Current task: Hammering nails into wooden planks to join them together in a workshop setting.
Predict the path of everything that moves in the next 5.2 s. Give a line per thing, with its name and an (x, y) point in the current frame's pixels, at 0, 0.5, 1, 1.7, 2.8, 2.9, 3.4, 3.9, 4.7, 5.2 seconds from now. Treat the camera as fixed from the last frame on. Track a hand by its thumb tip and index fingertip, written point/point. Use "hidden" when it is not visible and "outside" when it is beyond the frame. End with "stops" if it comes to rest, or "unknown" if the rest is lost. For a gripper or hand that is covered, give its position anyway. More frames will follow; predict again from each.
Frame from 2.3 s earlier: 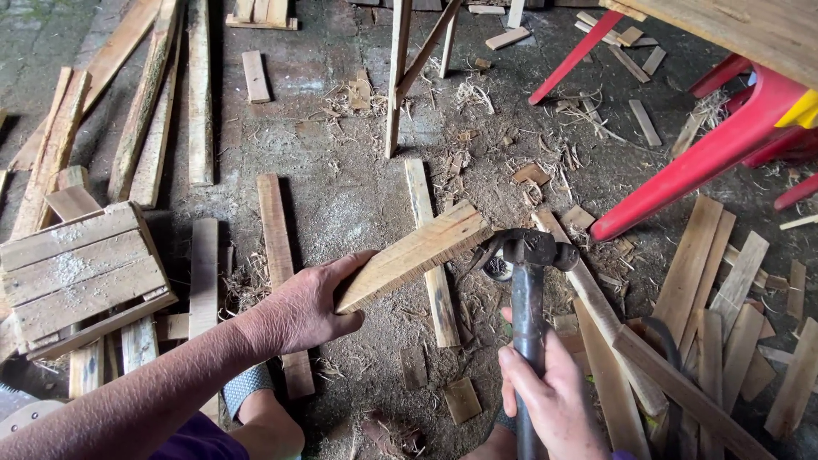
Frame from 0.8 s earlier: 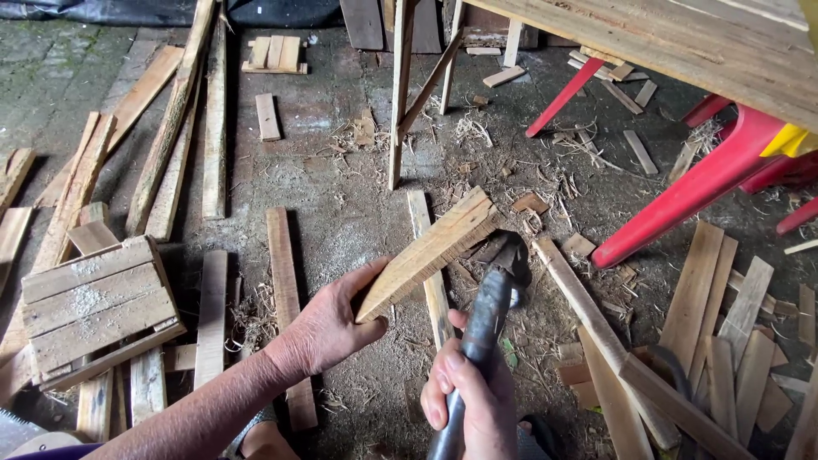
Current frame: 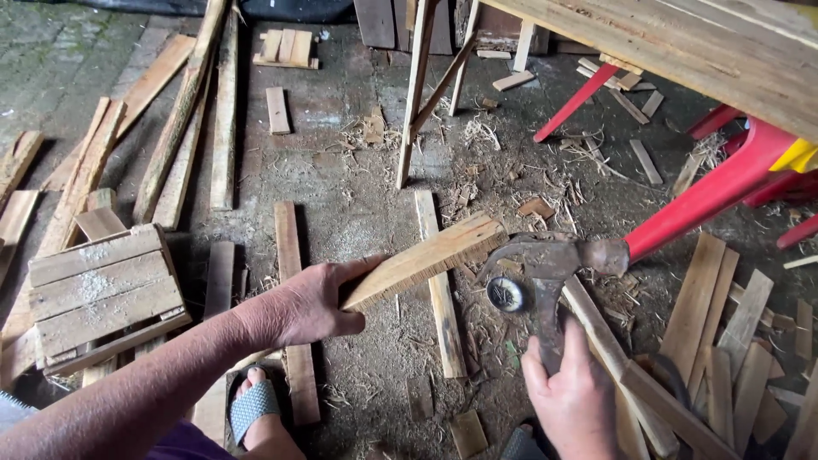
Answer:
long wooden plank: (300, 326) (310, 327) (245, 290) (291, 309) (166, 317) stops
claw hammer: (551, 326) (585, 313) (522, 376) (479, 424) (434, 411) (431, 407) (402, 374) (405, 340) (385, 333) (399, 335)
left hand: (355, 324)/(391, 253) (371, 328)/(404, 260) (374, 303)/(391, 208) (311, 315)/(321, 321) (334, 325)/(333, 319) (339, 320)/(344, 314) (376, 338)/(400, 321) (441, 345)/(438, 337) (441, 339)/(432, 337) (468, 341)/(462, 336)
right hand: (536, 342)/(559, 322) (566, 335)/(590, 304) (502, 375)/(479, 337) (467, 414)/(444, 403) (424, 389)/(417, 380) (420, 385)/(407, 379) (398, 356)/(381, 367) (407, 332)/(395, 350) (448, 414)/(457, 406) (452, 417)/(461, 407)

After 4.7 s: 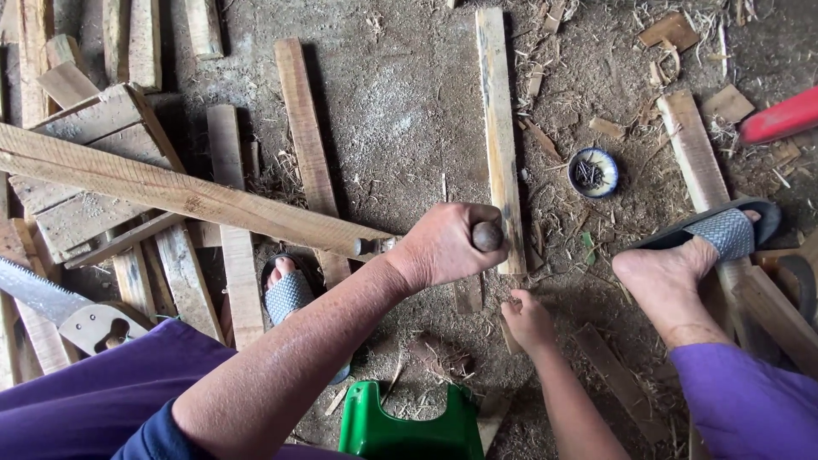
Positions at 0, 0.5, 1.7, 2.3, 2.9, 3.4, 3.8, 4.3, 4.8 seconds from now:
claw hammer: (424, 243) (444, 243) (450, 236) (466, 238) (456, 245) (469, 251) (473, 250) (475, 241) (475, 236)
small square wood block: (514, 335) (514, 335) (514, 335) (514, 335) (514, 335) (516, 332) (518, 322) (471, 318) (367, 274)
left hand: (502, 255)/(490, 251) (540, 257)/(531, 247) (548, 233)/(536, 238) (557, 237)/(544, 243) (559, 248)/(546, 253) (568, 267)/(562, 261) (524, 263)/(541, 260) (522, 254)/(546, 254) (517, 249)/(544, 240)
right hand: (498, 307)/(510, 297) (503, 309)/(514, 298) (508, 313)/(516, 308) (515, 314)/(524, 312) (511, 314)/(521, 311) (505, 319)/(529, 311) (501, 331)/(531, 309) (463, 332)/(478, 292) (441, 297)/(449, 293)

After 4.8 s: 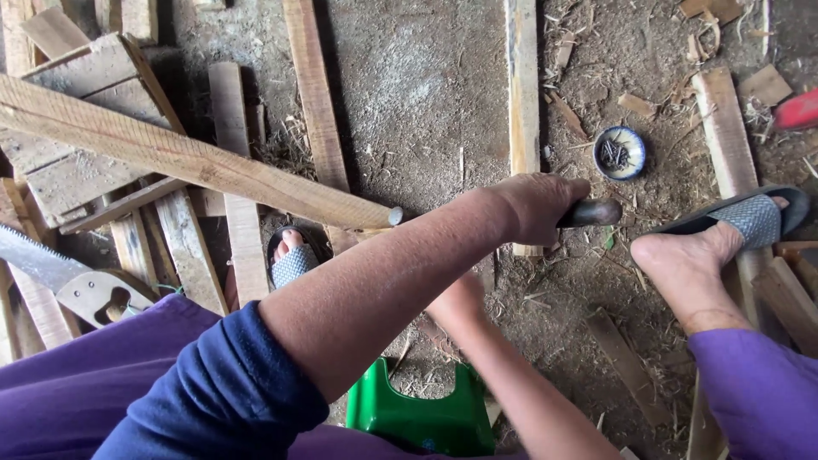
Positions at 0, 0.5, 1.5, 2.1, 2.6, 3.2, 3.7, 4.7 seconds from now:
claw hammer: (498, 215) (498, 214) (498, 229) (509, 229) (485, 229) (467, 218) (411, 220) (648, 242)
small square wood block: (377, 249) (393, 234) stops
left hand: (543, 231)/(573, 222) (539, 242)/(550, 200) (374, 238)/(368, 224) (393, 206)/(389, 203) (400, 253)/(393, 187) (401, 249)/(395, 188) (399, 244)/(393, 189) (480, 208)/(487, 214)
right hand: (454, 277)/(462, 272) (544, 232)/(556, 182) (548, 222)/(538, 208) (570, 226)/(557, 213) (544, 229)/(534, 213) (547, 208)/(536, 226) (407, 200)/(413, 223) outside

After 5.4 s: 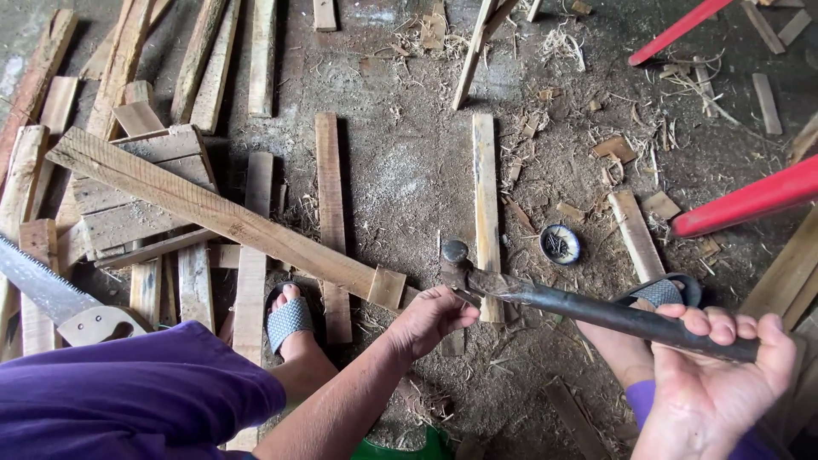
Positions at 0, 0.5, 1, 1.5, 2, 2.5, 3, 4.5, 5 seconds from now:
claw hammer: (588, 308) (604, 333) (458, 332) (453, 337) (467, 356) (467, 356) (462, 357) hidden hidden
bent nail: (465, 295) hidden hidden hidden (479, 289) (479, 292) (462, 280) (388, 245) (402, 230)
left hand: (464, 301)/(468, 299) (415, 260)/(434, 252) (433, 251)/(457, 234) (436, 253)/(447, 243) (469, 284)/(478, 280) (473, 296)/(472, 294) (455, 280)/(455, 283) (394, 248)/(391, 245) (418, 217)/(415, 215)
right hand: (769, 320)/(746, 350) (756, 323)/(733, 352) (449, 328)/(457, 341) (441, 325)/(450, 319) (482, 298)/(484, 289) (492, 300)/(491, 292) (458, 365)/(463, 353) unknown

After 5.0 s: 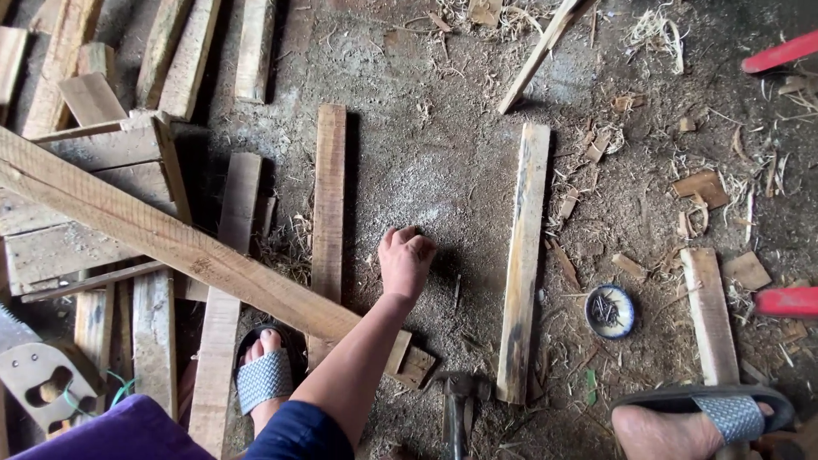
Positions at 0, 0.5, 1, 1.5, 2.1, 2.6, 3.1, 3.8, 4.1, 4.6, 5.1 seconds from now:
claw hammer: hidden hidden (478, 281) (477, 284) (479, 285) (476, 285) (487, 282) (481, 283) (485, 287) (481, 294) (481, 297)
bent nail: (413, 271) (432, 252) (450, 234) stops
left hand: (435, 252)/(432, 248) (447, 236)/(445, 234) (445, 239)/(443, 236) (439, 264)/(443, 237) (439, 264)/(445, 237) (440, 264)/(446, 237) (440, 264)/(446, 237) (439, 264)/(446, 239) (440, 264)/(445, 238) stops

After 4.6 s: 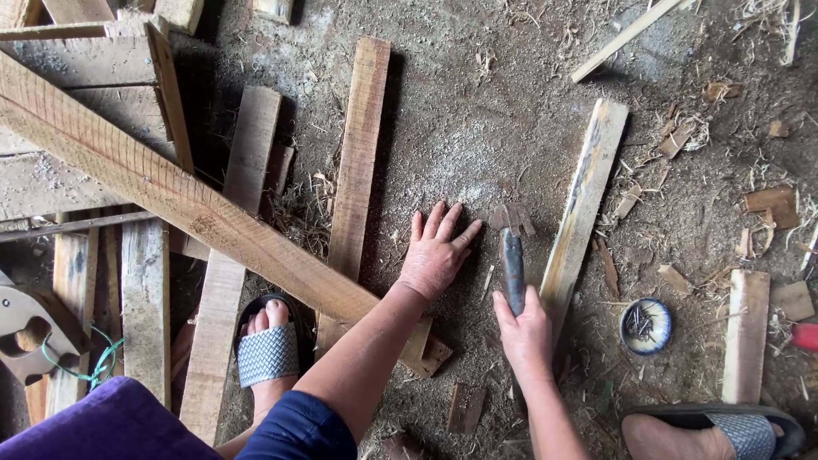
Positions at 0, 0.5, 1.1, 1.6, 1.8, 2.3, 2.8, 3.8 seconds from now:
claw hammer: (515, 290) (516, 295) (518, 296) (507, 297) (528, 315) (499, 405) (531, 329) (513, 278)
bent nail: (487, 224) (489, 221) hidden hidden hidden hidden hidden (483, 204)
left hand: (470, 252)/(481, 222) (476, 250)/(484, 217) (477, 250)/(484, 216) (478, 251)/(485, 215) (481, 241)/(483, 212) (469, 218)/(484, 213) (486, 215)/(476, 203) (479, 212)/(470, 203)
right hand: (496, 295)/(507, 309) (494, 301)/(503, 313) (496, 300)/(507, 313) (493, 300)/(504, 315) (505, 315)/(508, 327) (482, 416)/(489, 416) (511, 336)/(510, 339) (494, 281)/(502, 291)

